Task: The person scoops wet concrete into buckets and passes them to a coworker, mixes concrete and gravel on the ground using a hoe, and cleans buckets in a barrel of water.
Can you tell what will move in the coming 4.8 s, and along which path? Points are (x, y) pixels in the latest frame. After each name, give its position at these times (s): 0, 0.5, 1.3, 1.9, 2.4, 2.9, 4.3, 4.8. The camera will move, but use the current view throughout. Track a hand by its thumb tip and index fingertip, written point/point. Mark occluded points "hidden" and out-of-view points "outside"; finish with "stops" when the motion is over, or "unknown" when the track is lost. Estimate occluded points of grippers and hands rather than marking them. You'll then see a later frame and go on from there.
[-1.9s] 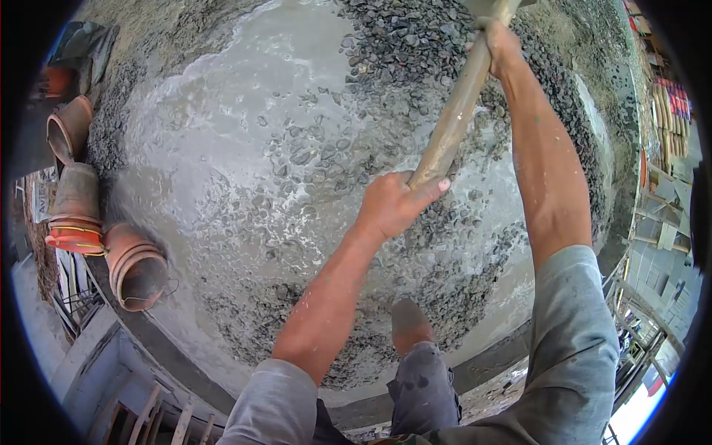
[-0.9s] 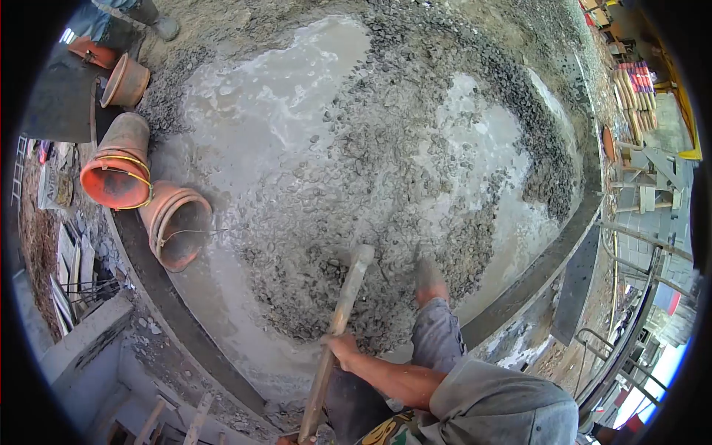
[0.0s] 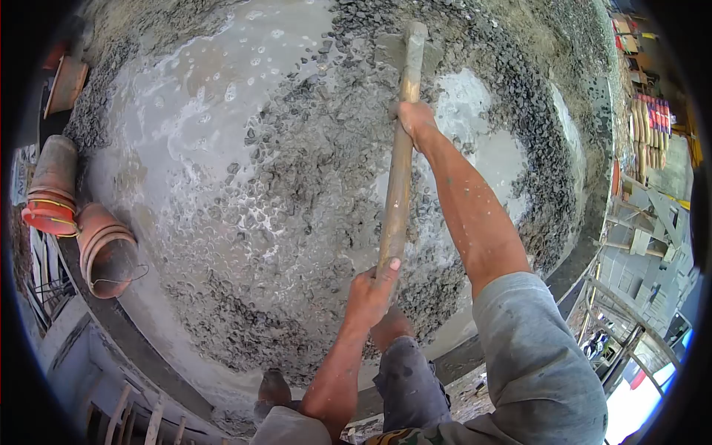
wooden-handled hoe: (403, 150) (316, 314) (442, 178) (282, 225) (236, 391) (324, 218) (232, 424) (230, 212)
left hand: (396, 263)/(396, 284) (275, 411)/(271, 411) (348, 349)/(335, 337) (265, 339)/(273, 347) outside (293, 387)/(292, 379) outside (249, 318)/(250, 309)
right hand: (394, 113)/(403, 115) (320, 277)/(328, 276) (426, 153)/(426, 155) (286, 174)/(297, 171) (230, 375)/(236, 373) (297, 216)/(303, 220) (225, 416)/(232, 413) (219, 122)/(236, 121)

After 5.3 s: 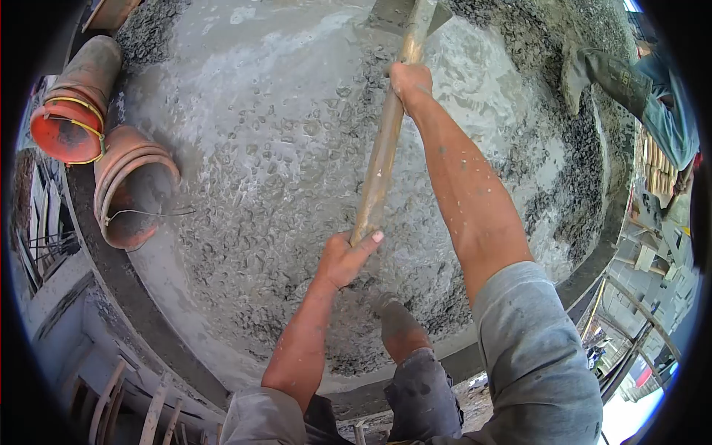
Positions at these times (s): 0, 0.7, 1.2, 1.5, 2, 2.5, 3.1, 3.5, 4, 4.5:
wooden-handled hoe: (392, 117) (321, 303) (316, 359) (372, 157) (297, 372) (398, 308) (449, 249) (471, 225) (474, 198) (441, 61)
left hand: (381, 237)/(374, 248) outside outside (322, 360)/(303, 353) outside unknown
right hand: (392, 68)/(404, 72) (312, 298)/(319, 289) (285, 388)/(289, 382) (298, 144)/(308, 148) (256, 364)/(265, 362) (315, 431)/(326, 422) (482, 378)/(467, 379) (545, 271)/(539, 277) (561, 254)/(562, 253) unknown

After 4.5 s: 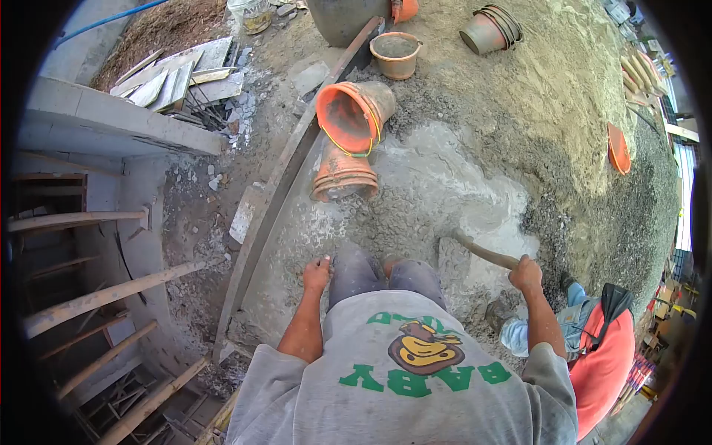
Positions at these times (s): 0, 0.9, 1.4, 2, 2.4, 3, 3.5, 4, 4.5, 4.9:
wooden-handled hoe: (485, 255) (474, 180) stops
faded orange bucket with wire handle: (345, 189) (345, 189) (341, 192) (321, 207) (348, 212) (367, 225) (317, 244) (294, 202) (310, 267) (320, 315)
left hand: (325, 256)/(324, 263) (300, 304)/(302, 308) (372, 210)/(364, 207) (322, 226)/(326, 224) (336, 243)/(338, 243) (344, 247)/(349, 244) (303, 301)/(310, 299) (305, 248)/(315, 247) (330, 305)/(339, 310) (309, 335)/(318, 335)
right hand: (515, 270)/(523, 262) (435, 213)/(434, 207) (363, 191)/(370, 187) (342, 193)/(341, 187) (378, 191)/(377, 180) (382, 208)/(378, 198) (306, 277)/(299, 268) (307, 215)/(293, 205) (339, 259)/(322, 248) (334, 290)/(335, 284)

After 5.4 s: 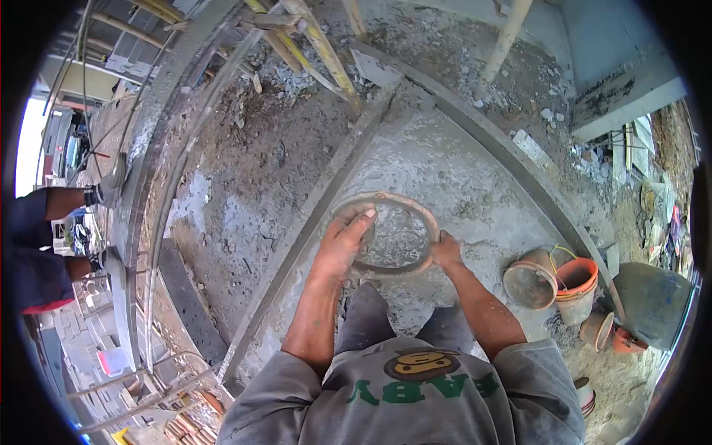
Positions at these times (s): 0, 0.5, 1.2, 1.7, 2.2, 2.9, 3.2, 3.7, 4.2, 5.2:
faded orange bucket with wire handle: (386, 234) (112, 242) hidden hidden hidden hidden hidden hidden hidden hidden
faded orange bucket with wire handle: (528, 285) (528, 285) (528, 285) (528, 285) (531, 279) (539, 315) (548, 309) (547, 233) (506, 224) (411, 229)
faded orange bucket with wire handle: (536, 267) (536, 267) (536, 267) (536, 267) (537, 267) (541, 304) (541, 320) (541, 344) stops
right hand: (433, 245)/(435, 239) (209, 186)/(221, 169) (297, 190)/(296, 172) (548, 316)/(553, 314) (547, 298)/(551, 298) (553, 329)/(555, 330) (557, 333)/(559, 333) (536, 244)/(552, 235) (491, 240)/(506, 227) (438, 256)/(441, 250)

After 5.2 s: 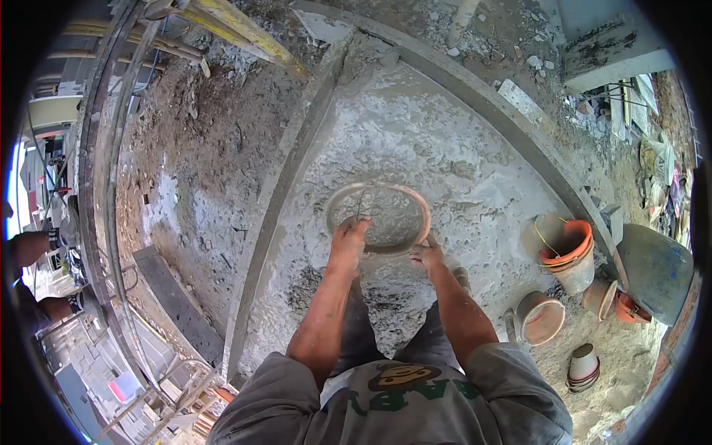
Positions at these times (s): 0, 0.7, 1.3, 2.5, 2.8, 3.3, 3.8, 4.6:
faded orange bucket with wire handle: (541, 318) (541, 318) (541, 318) (542, 306) (534, 275) (490, 227) (424, 220) (416, 214)
right hand: (416, 244)/(420, 235) (98, 346)/(106, 318) (201, 271)/(192, 237) (545, 324)/(542, 324) (515, 293)/(531, 299) (476, 257)/(498, 249) (414, 258)/(437, 244) (438, 245)/(435, 243)

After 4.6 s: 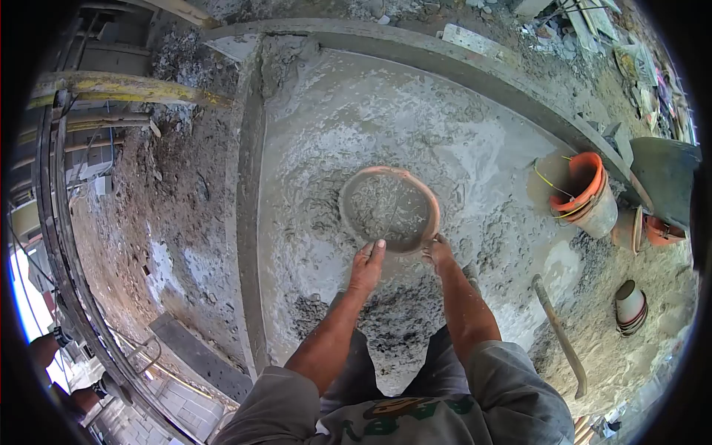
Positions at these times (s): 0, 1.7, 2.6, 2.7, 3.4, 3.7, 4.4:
bright orange bucket with yellow handle: (576, 185) (576, 185) (580, 202) (580, 204) (493, 149) (424, 142) (349, 209)

